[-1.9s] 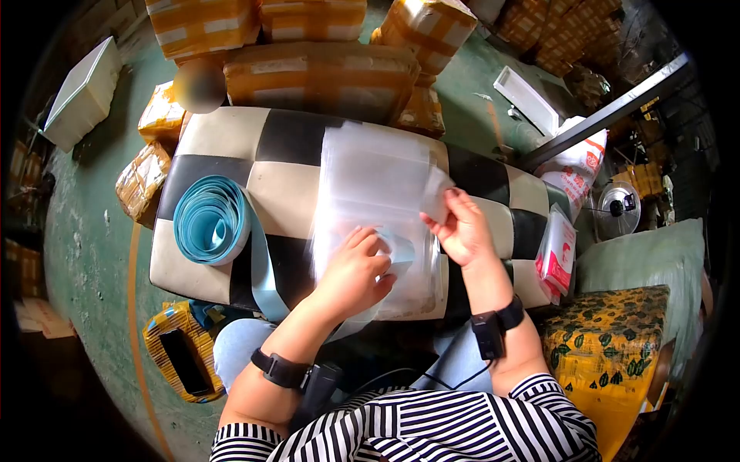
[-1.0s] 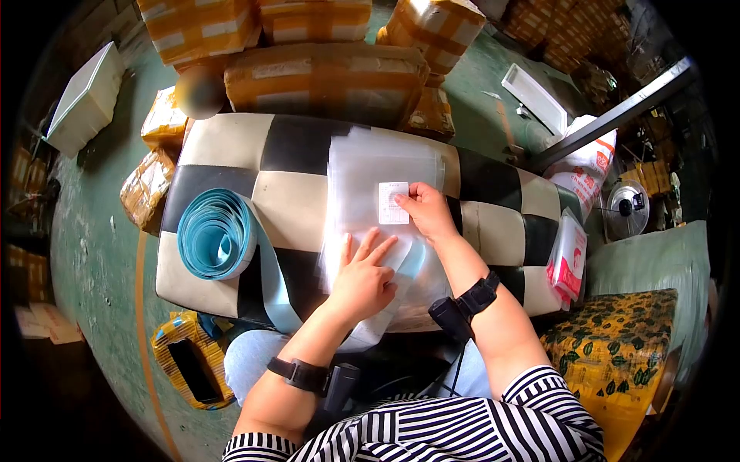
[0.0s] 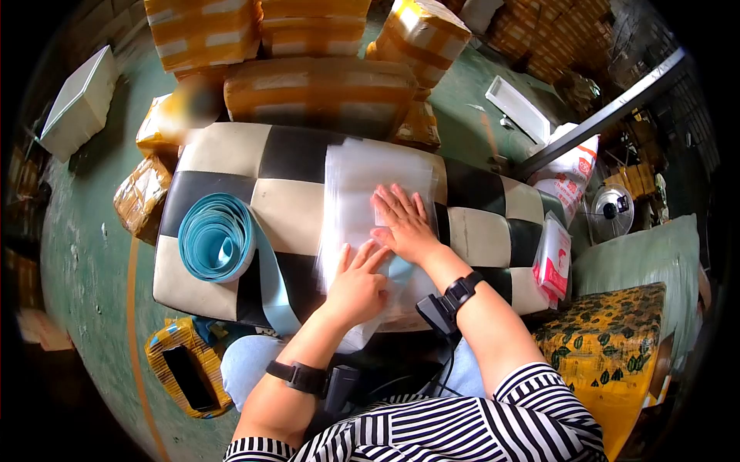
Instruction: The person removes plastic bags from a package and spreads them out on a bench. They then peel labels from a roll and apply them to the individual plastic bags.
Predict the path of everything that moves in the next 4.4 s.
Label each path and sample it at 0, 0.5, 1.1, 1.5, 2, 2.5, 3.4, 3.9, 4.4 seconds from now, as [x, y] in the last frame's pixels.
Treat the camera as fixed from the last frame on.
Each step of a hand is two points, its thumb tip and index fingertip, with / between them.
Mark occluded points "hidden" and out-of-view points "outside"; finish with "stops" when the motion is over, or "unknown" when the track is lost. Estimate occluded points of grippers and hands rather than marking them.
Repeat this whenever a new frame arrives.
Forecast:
blue label backing strip with roll: [361, 335] [364, 330] [375, 285] [371, 276] [349, 278] [340, 287] [338, 289] [335, 294] [361, 346]
clear plastic bag: [379, 233] [381, 229] [437, 222] [479, 242] [483, 239] [487, 234] stops
small white label: [388, 209] [393, 207] [448, 200] [489, 224] stops
small white label: hidden hidden hidden hidden hidden hidden hidden [344, 268] [428, 207]
left hand: [383, 295]/[378, 288] [384, 288]/[380, 279] [376, 258]/[364, 266] [366, 252]/[368, 247] [334, 247]/[342, 239] [322, 247]/[333, 245] [316, 243]/[332, 259] [302, 240]/[314, 245] [390, 304]/[384, 302]
right hand: [378, 229]/[377, 201] [433, 220]/[438, 223] [483, 211]/[478, 209] [513, 235]/[511, 231] [379, 185]/[376, 159] [345, 258]/[340, 235] [353, 267]/[354, 261] [368, 268]/[373, 267] [434, 191]/[438, 187]

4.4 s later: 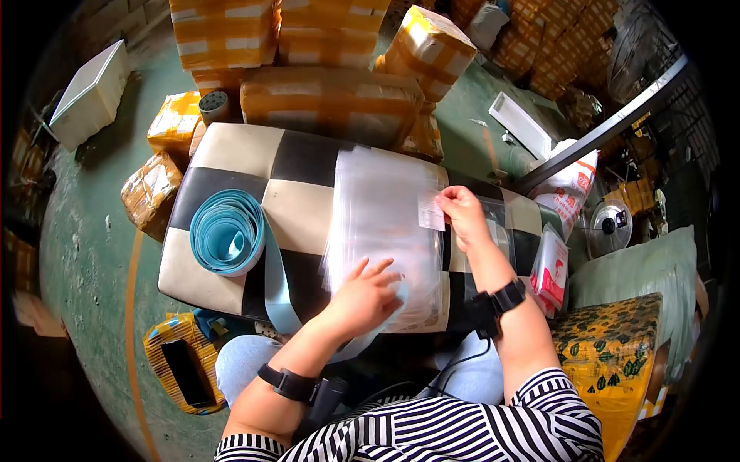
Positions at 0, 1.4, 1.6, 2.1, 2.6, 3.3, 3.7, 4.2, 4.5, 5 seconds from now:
blue label backing strip with roll: [364, 342] [388, 309] [389, 308] [390, 315] [393, 316] [390, 302] [379, 296] [352, 309] [340, 296] [352, 293]
clear plastic bag: [385, 237] [385, 237] [385, 237] [386, 234] [397, 231] [478, 246] [483, 243] stops
small white label: [431, 213] hidden hidden [398, 221] [405, 210] [486, 233] stops
left hand: [394, 301]/[387, 300] [389, 317]/[382, 311] [390, 316]/[384, 309] [389, 315]/[383, 309] [392, 312]/[386, 305] [396, 283]/[385, 284] [379, 262]/[375, 271] [338, 255]/[354, 260] [313, 249]/[342, 257] [333, 252]/[351, 258]
right hand: [438, 197]/[442, 194] [385, 230]/[394, 201] [382, 237]/[393, 201] [424, 223]/[434, 226] [440, 208]/[437, 211] [511, 233]/[509, 234] [458, 229]/[464, 210] [368, 283]/[362, 260] [360, 283]/[356, 250] [370, 276]/[365, 256]

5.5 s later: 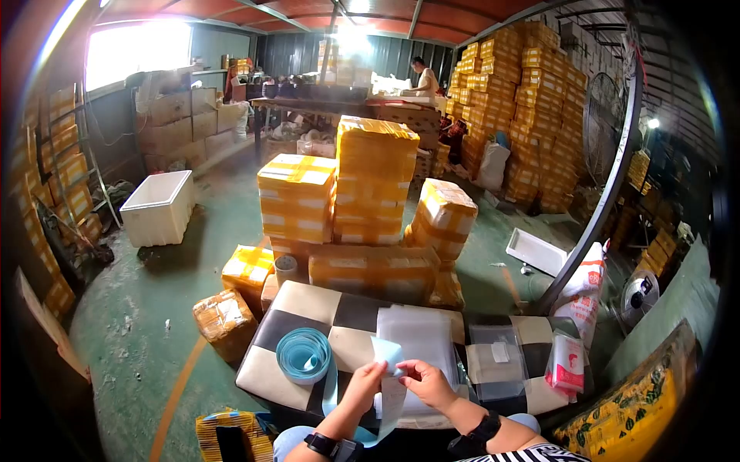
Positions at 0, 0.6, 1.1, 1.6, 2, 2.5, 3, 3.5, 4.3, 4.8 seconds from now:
blue label backing strip with roll: [392, 383] [391, 395] [398, 393] [428, 403] [425, 405] [425, 403] [424, 402] [425, 406] [411, 379] [415, 383]
clear plastic bag: [416, 346] [416, 346] [416, 346] [416, 346] [416, 346] [416, 346] [416, 346] [415, 360] [475, 343] [492, 366]
small white label: hidden hidden [407, 376] [462, 349] [424, 352] [420, 352] [421, 351] [421, 351] [475, 333] [496, 354]
left hand: [382, 362]/[392, 370] [383, 364]/[386, 377] [379, 365]/[383, 366] [429, 414]/[422, 414] [425, 424]/[422, 419] [426, 424]/[423, 418] [424, 424]/[422, 415] [424, 419]/[422, 418] [409, 371]/[418, 372] [411, 372]/[419, 376]
right hand: [401, 381]/[396, 371] [404, 378]/[401, 373] [424, 371]/[426, 368] [468, 339]/[469, 337] [426, 341]/[430, 339] [425, 342]/[432, 336] [422, 356]/[433, 334] [448, 353]/[452, 356] [502, 325]/[500, 327] [517, 349]/[519, 347]

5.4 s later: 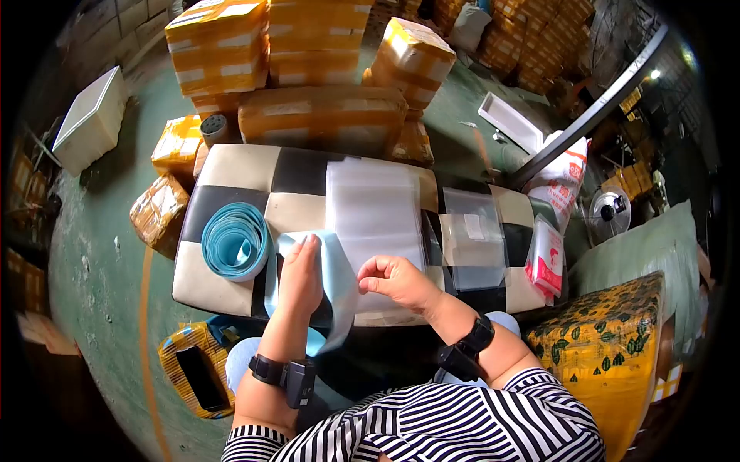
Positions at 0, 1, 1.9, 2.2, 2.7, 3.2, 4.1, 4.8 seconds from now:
blue label backing strip with roll: [339, 277] [351, 293] [359, 300] [355, 299] [367, 297] [365, 297] [375, 264] [367, 263]
left hand: [313, 237]/[326, 236] [338, 251]/[346, 267] [335, 246]/[344, 268] [334, 245]/[344, 265] [344, 244]/[355, 265] [340, 244]/[342, 271] [393, 311]/[380, 307] [394, 311]/[382, 306]
right hand: [362, 285]/[354, 273] [368, 271]/[361, 258] [366, 277]/[367, 268] [363, 276]/[362, 263] [373, 273]/[373, 264] [374, 272]/[377, 267] [388, 207]/[392, 203] [388, 205]/[394, 197]

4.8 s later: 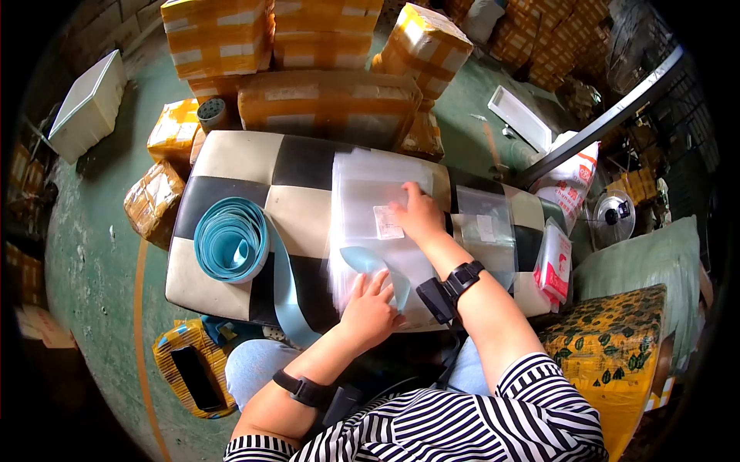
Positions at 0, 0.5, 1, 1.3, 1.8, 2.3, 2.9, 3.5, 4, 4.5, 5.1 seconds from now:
blue label backing strip with roll: [376, 267] [383, 272] [386, 274] [385, 273] [367, 289] [362, 288] [358, 287] [363, 290] [362, 290] [354, 276] [353, 259]
clear plastic bag: [383, 233] [383, 233] [381, 235] [397, 234] [482, 238] [486, 246] stops
small white label: [388, 222] [390, 220] [392, 218] [409, 213] [485, 219] [487, 229] stops
small white label: hidden hidden hidden hidden hidden hidden hidden hidden hidden [430, 227] [382, 224]
left hand: [403, 320]/[390, 313] [402, 323]/[391, 315] [403, 312]/[388, 305] [398, 290]/[374, 300] [356, 254]/[370, 251] [336, 243]/[359, 241] [349, 257]/[358, 274] [352, 257]/[365, 272] [354, 257]/[365, 269] [342, 255]/[355, 259] [356, 265]/[368, 268]
right hand: [400, 204]/[406, 195] [373, 247]/[367, 216] [421, 225]/[427, 228] [448, 214]/[447, 212] [513, 222]/[510, 226] [446, 239]/[444, 228] [380, 284]/[372, 267] [381, 284]/[377, 268] [381, 284]/[379, 273] [437, 204]/[439, 201] [382, 213]/[389, 207]

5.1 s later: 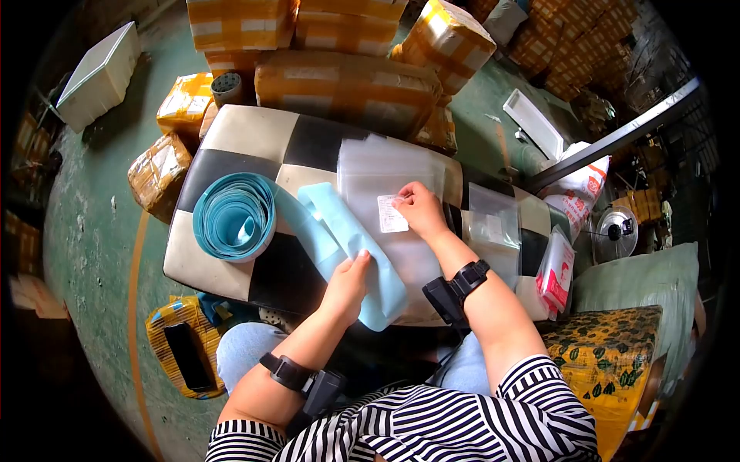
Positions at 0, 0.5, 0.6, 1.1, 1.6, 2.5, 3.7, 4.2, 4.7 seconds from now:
blue label backing strip with roll: [361, 246] [359, 246] [359, 245] [359, 247] [358, 239] [349, 240] [333, 223] [343, 226] [343, 222]
clear plastic bag: [390, 225] [390, 225] [390, 225] [396, 226] [495, 219] [490, 274] stops
small white label: [393, 214] [398, 214] [399, 215] [404, 215] [502, 199] [496, 226] stops
small white label: hidden hidden hidden hidden hidden hidden [462, 224] [404, 215] [402, 217]
left hand: [364, 253]/[376, 257] [364, 251]/[378, 256] [363, 251]/[377, 257] [364, 250]/[376, 258] [352, 237]/[364, 239] [332, 232]/[360, 239] [341, 233]/[354, 246] [365, 247]/[371, 261] [365, 247]/[370, 263]
right hand: [393, 202]/[401, 197] [383, 220]/[390, 190] [384, 223]/[395, 191] [442, 214]/[448, 217] [526, 209]/[522, 211] [391, 267]/[389, 252] [479, 212]/[479, 208] [409, 204]/[413, 202] [412, 205]/[427, 187]

